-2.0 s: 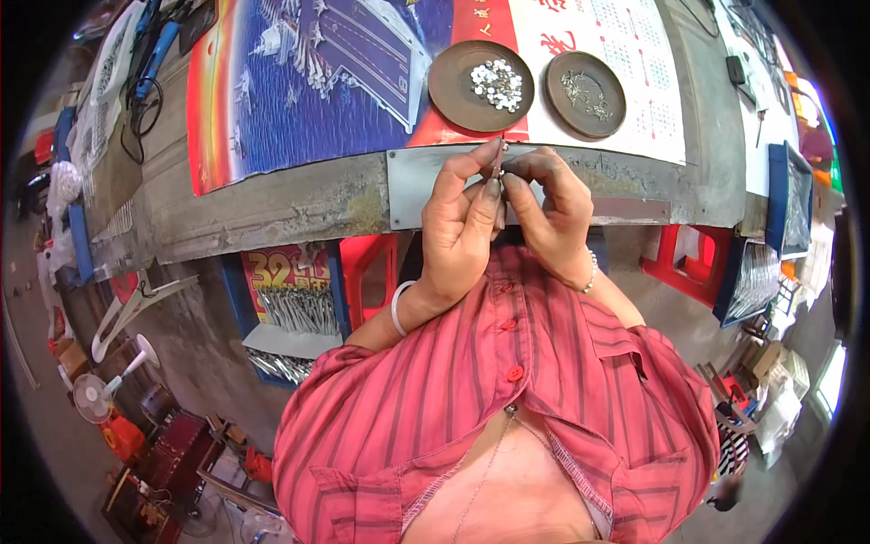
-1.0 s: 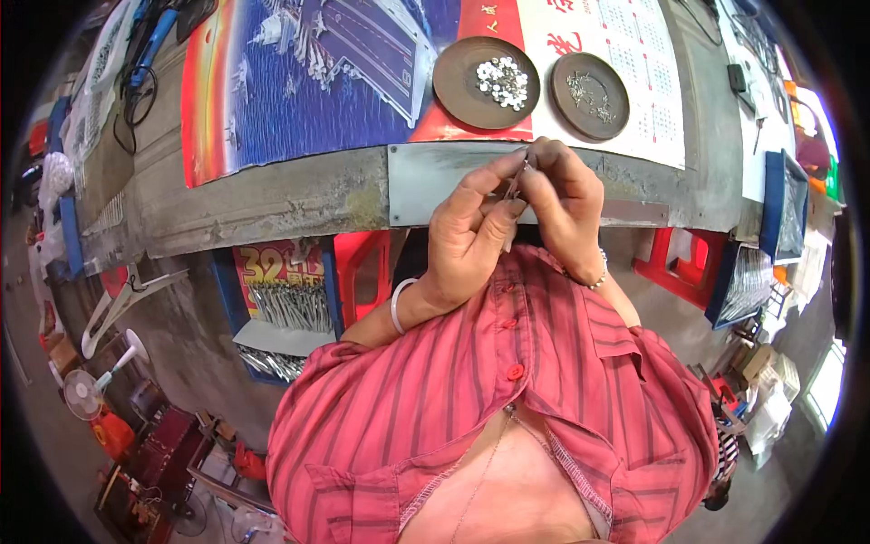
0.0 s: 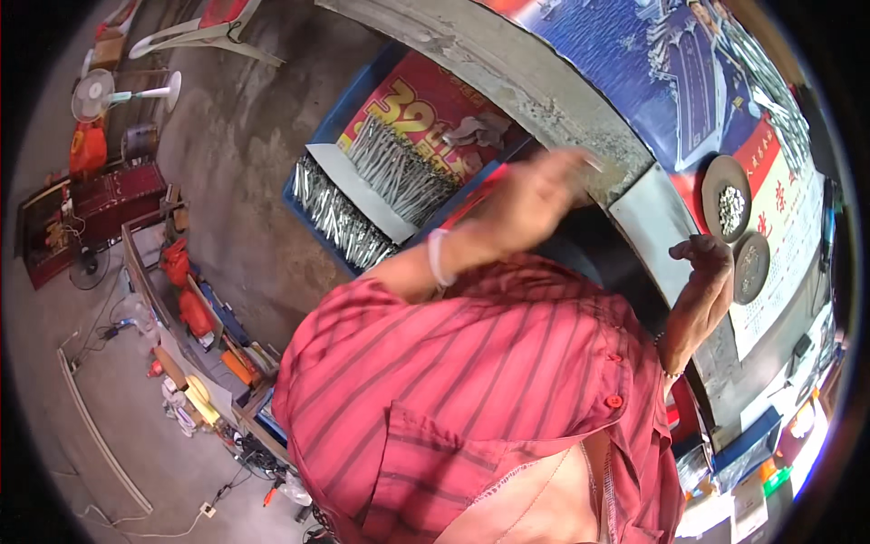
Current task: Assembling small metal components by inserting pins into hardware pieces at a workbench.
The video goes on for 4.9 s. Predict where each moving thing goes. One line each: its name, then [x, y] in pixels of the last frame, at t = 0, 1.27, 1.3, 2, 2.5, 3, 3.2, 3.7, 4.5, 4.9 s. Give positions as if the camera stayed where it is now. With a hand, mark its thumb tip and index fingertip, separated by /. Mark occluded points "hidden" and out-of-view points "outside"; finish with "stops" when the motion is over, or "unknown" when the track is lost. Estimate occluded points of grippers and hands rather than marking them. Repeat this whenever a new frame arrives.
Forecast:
slim metal hardware piece: hidden hidden hidden hidden hidden [705, 105] [714, 97] [670, 233] [686, 88] [684, 70]
slim metal hardware piece: hidden hidden hidden hidden hidden [707, 114] [724, 120] stops
slim metal hardware piece: hidden hidden hidden hidden hidden [765, 145] [786, 157] [822, 201] stops
left hand: [571, 184]/[586, 158] [766, 103]/[772, 98] [765, 101]/[772, 98] [768, 117]/[772, 112] [760, 110]/[756, 105] [690, 92]/[694, 87] [713, 98]/[722, 92] [676, 231]/[687, 218] [694, 104]/[693, 87] [685, 78]/[682, 67]
right hand: [725, 261]/[699, 241] [706, 312]/[710, 313] [705, 313]/[709, 314] [703, 308]/[708, 311] [705, 305]/[709, 308] [710, 306]/[711, 311] [731, 309]/[734, 310] [752, 268]/[754, 265] [762, 288]/[766, 287] [755, 302]/[758, 303]

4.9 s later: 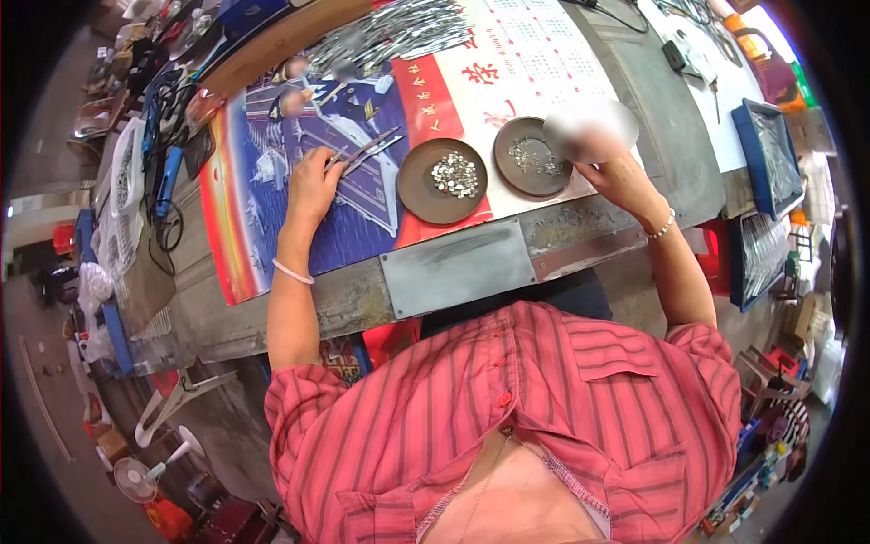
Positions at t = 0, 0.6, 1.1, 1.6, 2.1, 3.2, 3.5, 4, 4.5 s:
slim metal hardware piece: [336, 159] [424, 249] [467, 238] [490, 254] [479, 256] [458, 266] [437, 243] [410, 253] [420, 254]
left hand: [341, 163]/[334, 159] [421, 247]/[422, 230] [471, 245]/[471, 234] [477, 258]/[481, 247] [462, 276]/[465, 260] [449, 277]/[448, 266] [429, 253]/[431, 237] [411, 260]/[408, 246] [422, 264]/[420, 251]
right hand: [574, 159]/[578, 153] [549, 144]/[546, 136] [557, 140]/[557, 137] [512, 228]/[512, 229] [482, 240]/[487, 246] [474, 270]/[475, 260] [458, 227]/[465, 215] [459, 198]/[460, 196] [454, 198]/[458, 188]

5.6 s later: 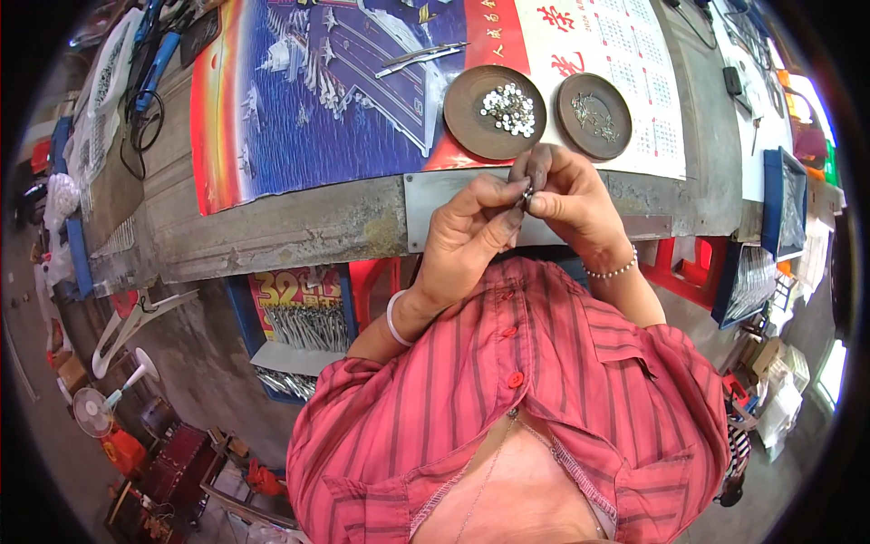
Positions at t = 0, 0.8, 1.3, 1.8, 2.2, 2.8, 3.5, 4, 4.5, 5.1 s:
slim metal hardware piece: [522, 201] [519, 193] [528, 204] [522, 218] [516, 218] [515, 225] [528, 186] [480, 191] [506, 187] [493, 212]
left hand: [514, 217]/[519, 190] [514, 216]/[520, 191] [523, 229]/[532, 206] [512, 241]/[510, 221] [506, 238]/[504, 209] [503, 234]/[506, 213] [517, 195]/[527, 186] [458, 203]/[480, 191] [489, 195]/[506, 187] [472, 218]/[506, 195]
right hand: [530, 202]/[536, 185] [522, 192]/[533, 189] [552, 173]/[546, 175] [536, 175]/[587, 130] [523, 184]/[573, 137] [542, 165]/[578, 137] [594, 193]/[601, 192] [589, 196]/[598, 196] [591, 192]/[598, 192] [541, 221]/[546, 214]

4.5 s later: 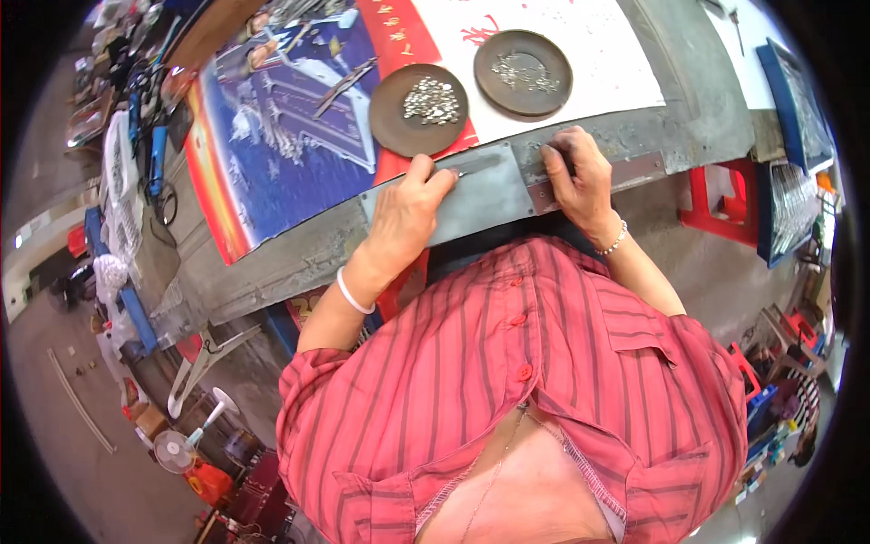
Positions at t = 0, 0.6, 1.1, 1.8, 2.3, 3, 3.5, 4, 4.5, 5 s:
slim metal hardware piece: [455, 175] [413, 212] [420, 206] [439, 200] [434, 196] [444, 194] [443, 188] [449, 189] [446, 201] [341, 281]
left hand: [440, 188]/[455, 176] [395, 222]/[422, 191] [403, 215]/[427, 186] [442, 215]/[435, 190] [433, 212]/[428, 186] [449, 214]/[438, 181] [439, 212]/[435, 184] [433, 214]/[432, 182] [437, 227]/[435, 196] [351, 297]/[340, 284]
right hand: [545, 152]/[554, 149] [471, 204]/[476, 194] [454, 213]/[459, 203] [433, 182]/[449, 187] [430, 171]/[443, 183] [448, 175]/[449, 184] [440, 201]/[450, 191] [450, 184]/[454, 179] [450, 195]/[454, 186] [418, 210]/[427, 209]

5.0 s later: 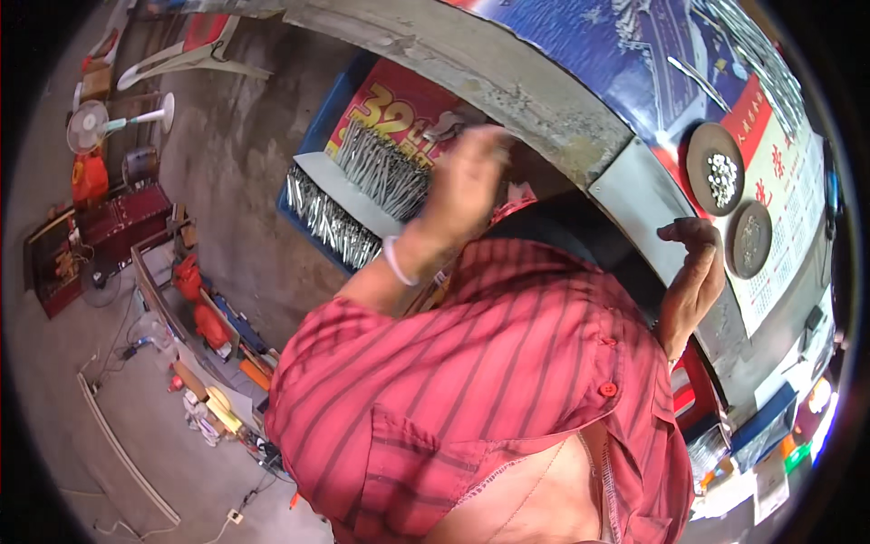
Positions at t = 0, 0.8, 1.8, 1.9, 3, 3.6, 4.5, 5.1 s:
slim metal hardware piece: [700, 82] [700, 82] [689, 52] [692, 59] [686, 242] [684, 240] [703, 282] [700, 283]
left hand: [494, 161]/[499, 140] [663, 76]/[672, 70] [704, 62]/[711, 62] [701, 68]/[709, 68] [693, 248]/[700, 245] [692, 244]/[700, 242] [695, 273]/[710, 269] [689, 276]/[706, 268]
right hand: [711, 244]/[680, 228] [706, 280]/[700, 279] [743, 270]/[750, 270] [744, 267]/[751, 268] [770, 254]/[765, 259] [782, 263]/[777, 261] [737, 278]/[730, 265] [728, 273]/[727, 258]

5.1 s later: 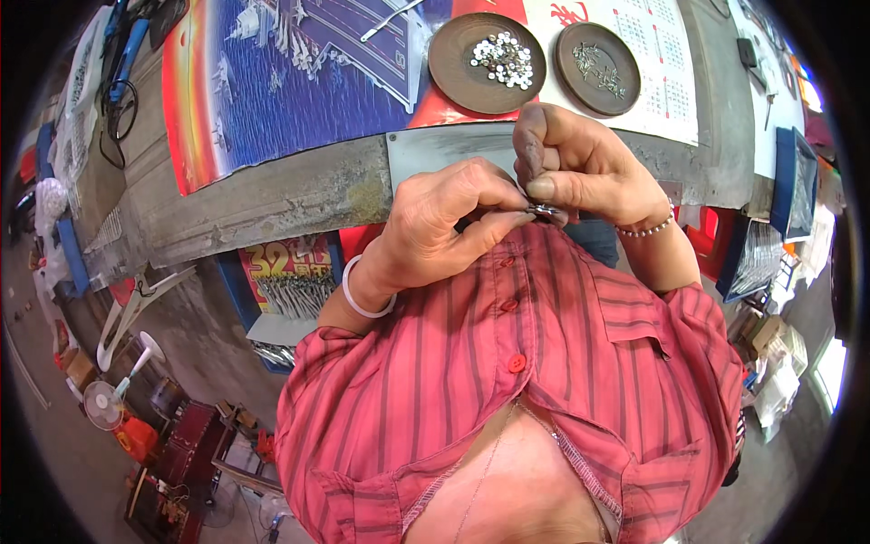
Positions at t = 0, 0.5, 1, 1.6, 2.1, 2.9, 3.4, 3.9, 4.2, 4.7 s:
slim metal hardware piece: [538, 211] [531, 216] [504, 218] [486, 148] [458, 153] [483, 134] [501, 144] [505, 149] [513, 160] [529, 177]
left hand: [519, 218]/[520, 200] [516, 224]/[509, 205] [507, 226]/[494, 212] [475, 160]/[482, 140] [455, 165]/[457, 149] [480, 153]/[486, 119] [498, 167]/[502, 130] [506, 169]/[504, 136] [508, 181]/[506, 147] [522, 195]/[529, 171]
right hand: [537, 192]/[535, 166] [528, 199]/[524, 176] [529, 230]/[522, 203] [531, 114]/[523, 90] [511, 108]/[512, 97] [514, 155]/[521, 141] [513, 153]/[522, 140] [515, 151]/[521, 138] [523, 154]/[524, 142] [526, 160]/[536, 164]

